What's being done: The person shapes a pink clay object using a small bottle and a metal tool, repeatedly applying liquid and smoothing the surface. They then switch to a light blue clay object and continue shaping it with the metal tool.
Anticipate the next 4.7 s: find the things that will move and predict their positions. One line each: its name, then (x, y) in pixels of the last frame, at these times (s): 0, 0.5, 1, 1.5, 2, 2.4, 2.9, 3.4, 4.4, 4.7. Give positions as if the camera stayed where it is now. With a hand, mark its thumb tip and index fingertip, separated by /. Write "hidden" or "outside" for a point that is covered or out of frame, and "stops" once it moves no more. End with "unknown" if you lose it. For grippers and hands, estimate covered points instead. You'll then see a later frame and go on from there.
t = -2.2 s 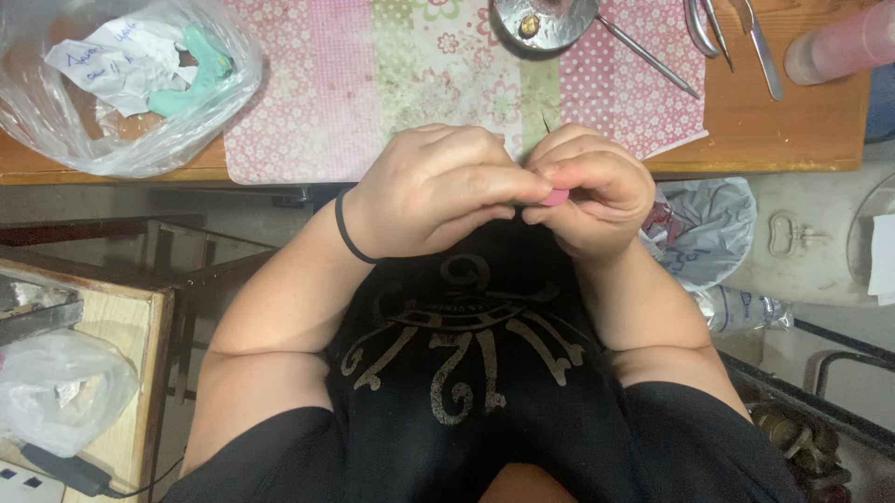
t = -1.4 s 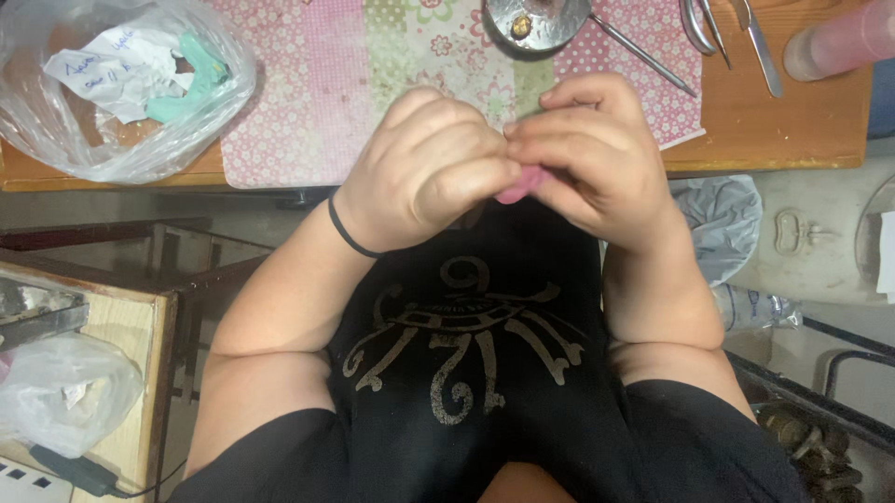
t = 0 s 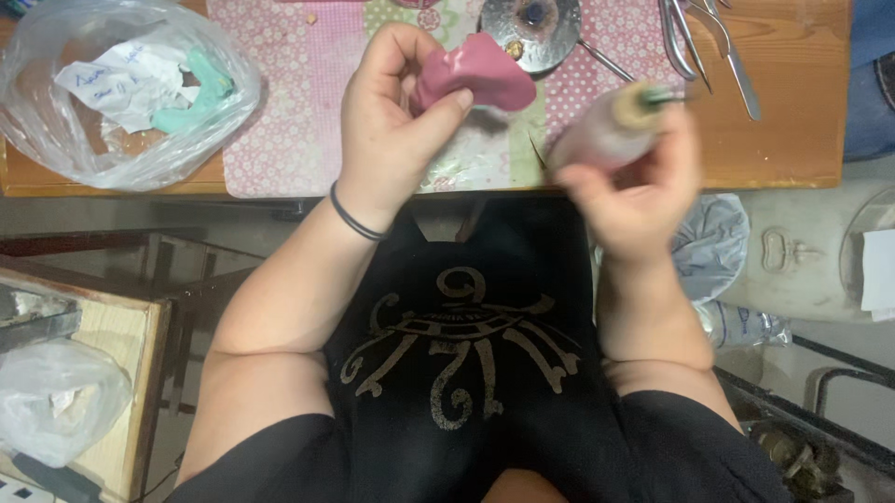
pink wax sheet on light blue dental cast: (473, 75) (465, 74) (474, 69) (482, 70) (484, 74) (484, 81) (478, 125) (493, 211) (521, 205) (503, 207)
plastic torch bottle with pink liquid: (610, 131) (549, 139) (553, 133) (563, 122) (572, 115) (637, 125) (816, 63) stops
left hand: (465, 93)/(440, 70) (460, 92)/(423, 81) (458, 100)/(432, 74) (466, 112)/(436, 86) (466, 115)/(434, 79) (463, 117)/(436, 78) (481, 132)/(457, 64) (503, 202)/(516, 109) (506, 230)/(527, 184) (506, 234)/(507, 185)
right hand: (566, 175)/(629, 100) (509, 162)/(576, 112) (511, 151)/(578, 110) (521, 138)/(586, 101) (529, 135)/(593, 97) (591, 139)/(674, 92) (795, 72)/(864, 35) (505, 216)/(501, 173) (518, 221)/(534, 187) (514, 220)/(512, 188)

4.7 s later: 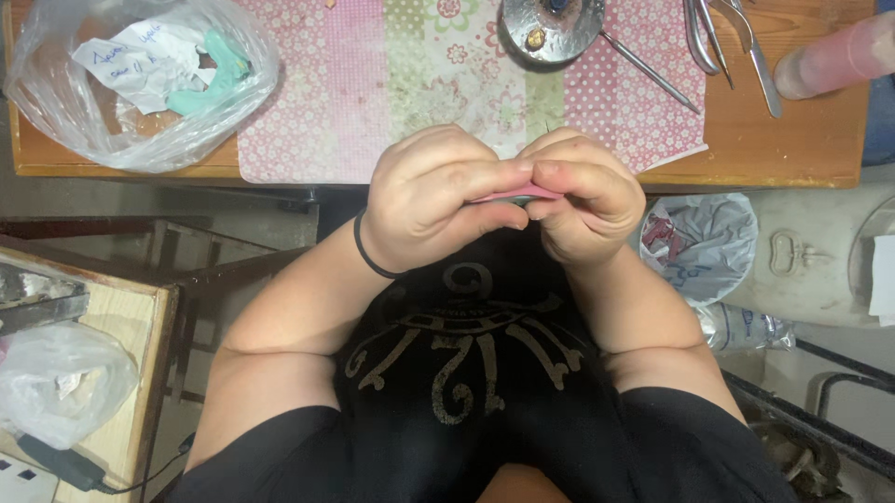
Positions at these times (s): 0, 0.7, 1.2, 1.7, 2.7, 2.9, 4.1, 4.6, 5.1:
pink wax sheet on light blue dental cast: (523, 193) (513, 190) (517, 180) (526, 163) (482, 79) (483, 81) (440, 61) (455, 51) (459, 64)
plastic torch bottle with pink liquid: (838, 57) (838, 57) (838, 57) (838, 57) (630, 123) (544, 131) (837, 71) (829, 67) (829, 67)
flat-handled metal scalpel: (761, 66) (761, 66) (761, 66) (761, 66) (761, 66) (761, 66) (761, 66) (758, 40) (757, 87)
left hand: (526, 220)/(529, 170) (520, 206)/(515, 171) (522, 229)/(511, 142) (524, 192)/(529, 148) (479, 87)/(477, 66) (474, 90)/(480, 65) (445, 81)/(412, 42) (457, 64)/(431, 26) (462, 77)/(440, 45)
right hand: (534, 207)/(532, 174) (515, 200)/(527, 180) (524, 187)/(529, 166) (531, 200)/(525, 186) (594, 151)/(671, 96) (502, 168)/(563, 99) (831, 53)/outside (754, 80)/(754, 68) (777, 126)/(781, 131)

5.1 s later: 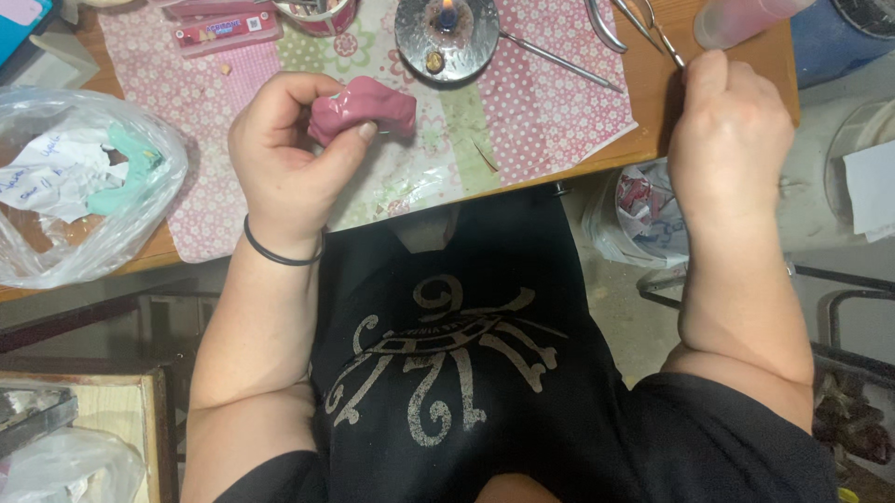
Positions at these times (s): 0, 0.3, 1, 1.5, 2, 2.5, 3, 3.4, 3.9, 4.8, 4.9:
pink wax sheet on light blue dental cast: (361, 109) (365, 121) (378, 142) (382, 149) (382, 155) (388, 143) (386, 126) (379, 130) stops
flat-handled metal scalpel: (674, 53) (635, 78) (496, 164) (499, 177) (506, 176) (490, 186) (509, 157) (483, 175) (482, 173) (496, 168) (497, 167)
left hand: (368, 120)/(337, 96) (375, 122)/(361, 110) (404, 147)/(387, 127) (410, 158)/(394, 132) (403, 164)/(391, 145) (399, 152)/(383, 127) (394, 138)/(378, 105) (394, 141)/(375, 121) (397, 148)/(375, 123) stops
right hand: (704, 86)/(708, 91) (710, 116)/(678, 68) (448, 167)/(465, 150) (437, 177)/(466, 169) (436, 176)/(473, 170) (446, 163)/(471, 165) (468, 147)/(502, 146) (433, 161)/(467, 160) (428, 158)/(462, 159) (450, 162)/(483, 161) (451, 160)/(484, 160)

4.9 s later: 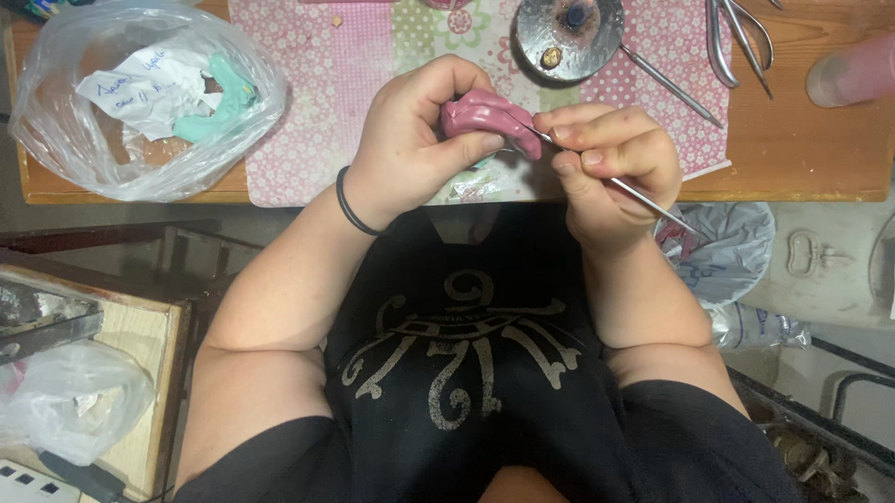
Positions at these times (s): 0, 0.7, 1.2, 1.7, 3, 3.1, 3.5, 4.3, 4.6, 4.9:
pink wax sheet on light blue dental cast: (492, 120) (480, 101) (476, 93) (496, 131) (496, 149) (496, 149) (503, 154) (467, 118) (459, 106) (460, 104)
plastic torch bottle with pink liquid: (853, 74) (853, 74) (853, 74) (853, 74) (853, 74) (853, 74) (853, 74) (869, 68) (619, 138) (528, 150)
flat-handled metal scalpel: (611, 176) (603, 179) (607, 177) (619, 179) (599, 175) (598, 175) (611, 186) (873, 116) (644, 201) (564, 205)
left hand: (501, 138)/(484, 107) (497, 114)/(471, 86) (489, 108)/(464, 74) (523, 150)/(502, 119) (521, 144)/(507, 144) (516, 141)/(509, 143) (521, 153)/(513, 149) (494, 116)/(480, 108) (477, 97)/(482, 83) (465, 110)/(462, 93)
right hand: (560, 160)/(595, 166) (565, 153)/(596, 161) (568, 154)/(597, 160) (548, 142)/(605, 151) (519, 158)/(542, 142) (514, 158)/(542, 144) (528, 171)/(545, 157) (838, 65)/outside (586, 179)/(667, 155) (500, 188)/(575, 174)

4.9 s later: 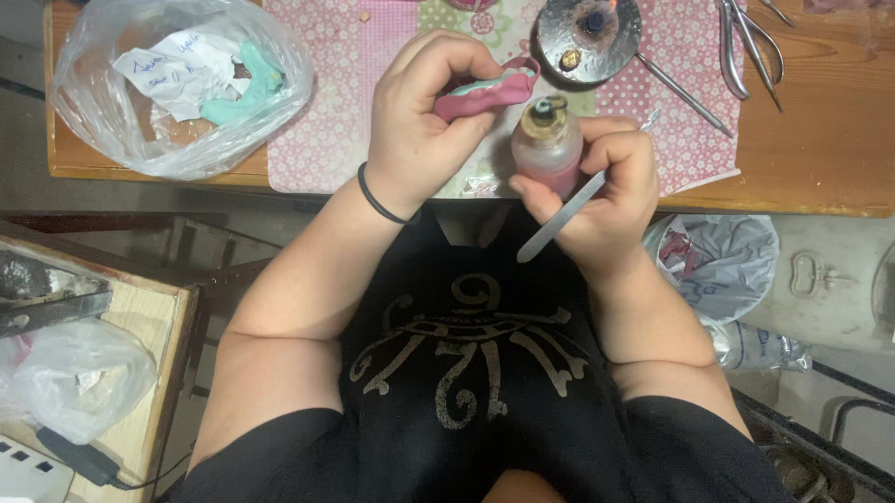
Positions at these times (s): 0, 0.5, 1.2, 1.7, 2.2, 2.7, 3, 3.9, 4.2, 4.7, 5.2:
pink wax sheet on light blue dental cast: (485, 95) (498, 94) (508, 92) (509, 109) (508, 113) (513, 117) (513, 118) (508, 119) (506, 117) (508, 120) (517, 119)
plastic torch bottle with pink liquid: (547, 145) (537, 150) (572, 135) (863, 84) (847, 82) stops
flat-handled metal scalpel: (580, 200) (574, 200) (596, 194) (862, 138) (803, 158) (634, 182) (630, 182) (621, 193) (617, 197) (620, 205) (654, 181)
left hand: (489, 102)/(488, 84) (502, 95)/(512, 64) (520, 102)/(523, 64) (524, 119)/(519, 92) (523, 118)/(522, 97) (537, 120)/(530, 102) (538, 122)/(530, 104) (535, 133)/(523, 110) (530, 131)/(522, 108) (532, 133)/(523, 115) (535, 137)/(540, 106)
right hand: (518, 181)/(593, 169) (511, 180)/(585, 176) (538, 162)/(609, 174) (820, 96)/(894, 123) (850, 188)/(797, 129) (564, 153)/(602, 156) (564, 156)/(595, 159) (577, 157)/(608, 168) (581, 158)/(606, 171) (578, 169)/(597, 174) (599, 158)/(635, 158)

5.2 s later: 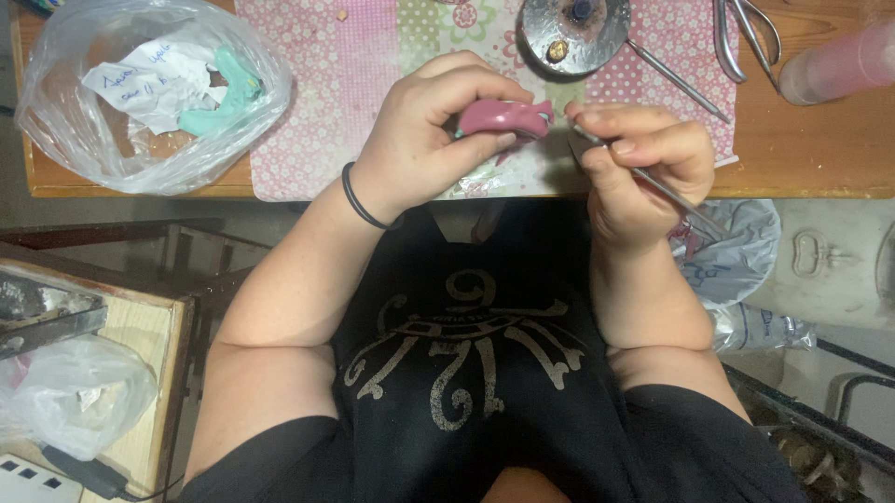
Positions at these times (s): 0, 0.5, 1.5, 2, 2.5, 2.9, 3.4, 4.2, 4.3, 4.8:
pink wax sheet on light blue dental cast: (503, 119) (508, 127) (511, 129) (500, 112) (495, 97) (499, 102) (502, 103) (512, 110) (515, 116) (508, 134)
plastic torch bottle with pink liquid: (840, 67) (840, 67) (840, 67) (850, 57) (565, 135) (575, 136) (661, 124) (867, 57) stops
flat-handled metal scalpel: (647, 177) (630, 188) (652, 193) (864, 110) (610, 181) (618, 184) (687, 182) (776, 233) (703, 199) (604, 150)
left hand: (522, 137)/(526, 104) (522, 138)/(531, 109) (522, 144)/(532, 116) (504, 117)/(512, 85) (502, 107)/(479, 32) (507, 116)/(459, 17) (506, 113)/(475, 37) (509, 111)/(530, 83) (512, 115)/(534, 89) (509, 129)/(504, 110)
right hand: (590, 156)/(627, 154) (566, 164)/(600, 163) (600, 172)/(633, 172) (823, 69)/(888, 79) (534, 174)/(616, 157) (542, 166)/(627, 164) (621, 150)/(700, 155) (858, 151)/(810, 136) (701, 133)/(667, 102) (524, 123)/(536, 118)

